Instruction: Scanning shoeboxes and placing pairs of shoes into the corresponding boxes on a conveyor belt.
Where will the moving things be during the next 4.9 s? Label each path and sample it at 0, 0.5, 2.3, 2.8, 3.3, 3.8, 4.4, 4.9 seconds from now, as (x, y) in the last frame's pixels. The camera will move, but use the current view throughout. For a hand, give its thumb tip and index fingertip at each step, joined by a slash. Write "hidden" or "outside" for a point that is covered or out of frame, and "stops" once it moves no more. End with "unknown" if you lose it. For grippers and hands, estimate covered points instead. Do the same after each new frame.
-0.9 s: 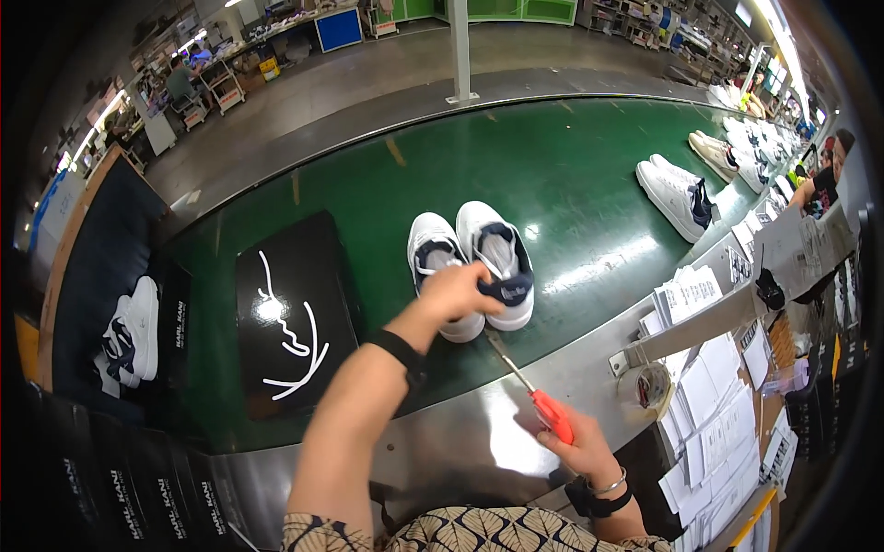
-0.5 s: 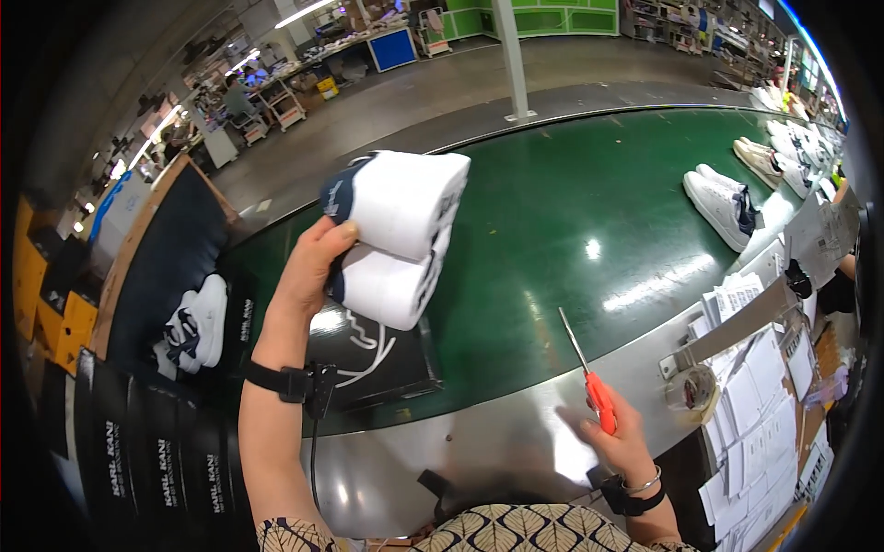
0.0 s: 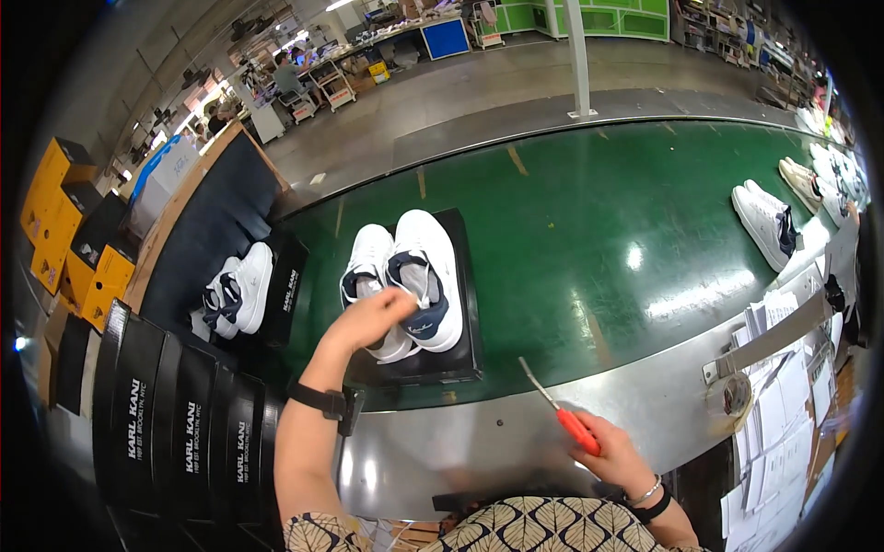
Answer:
pair of white sneakers with navy heels: (403, 284) (414, 274) (317, 243) stops
red air blow gun: (575, 428) (588, 388) (579, 397) (617, 378) (654, 378) (651, 379) (646, 382) (662, 385)
black Karl Kani shoebox: hidden hidden hidden hidden hidden (552, 242) (586, 231) (535, 221)
left hand: (418, 311)/(402, 310) (405, 295)/(383, 275) unknown
right hand: (571, 453)/(575, 416) (567, 414)/(579, 378) (570, 426)/(584, 400) (609, 408)/(619, 386) (643, 419)/(656, 400) (641, 430)/(656, 412) (641, 435)/(653, 414) (686, 295)/(695, 285)

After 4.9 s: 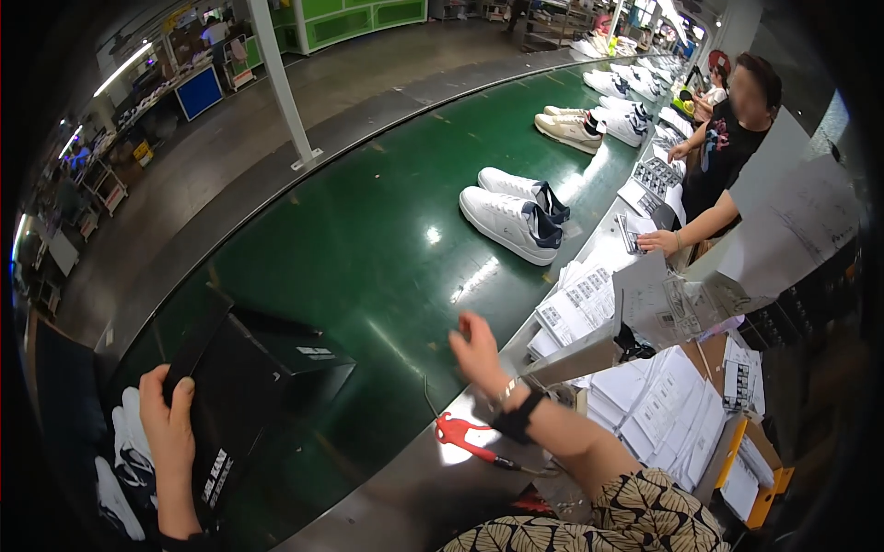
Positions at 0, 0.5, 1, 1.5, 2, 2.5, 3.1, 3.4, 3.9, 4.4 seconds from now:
black Karl Kani shoebox: (249, 393) (237, 373) (241, 376) (236, 435) (253, 459) (246, 444) (236, 440) (231, 450) (224, 450) (228, 437)
black and white barcode label: hidden (580, 235) (549, 214) (264, 345) (289, 426) (310, 421) (292, 423) (284, 438) (277, 445) (233, 444)
left hand: (182, 383)/(170, 372) (168, 375)/(156, 354) (210, 408)/(186, 380) (258, 427)/(240, 395) (292, 446)/(279, 450) (295, 439)/(281, 447) (283, 435)/(266, 438) (257, 428)/(227, 403) (298, 468)/(229, 402) (187, 439)/(155, 409)
right hand: (456, 335)/(464, 316) (592, 234)/(579, 243) (560, 202)/(545, 211) (311, 408)/(282, 318) (298, 428)/(280, 351) (307, 396)/(301, 372) (294, 399)/(279, 372) (282, 402)/(274, 359) (277, 427)/(268, 381) (384, 351)/(381, 333)

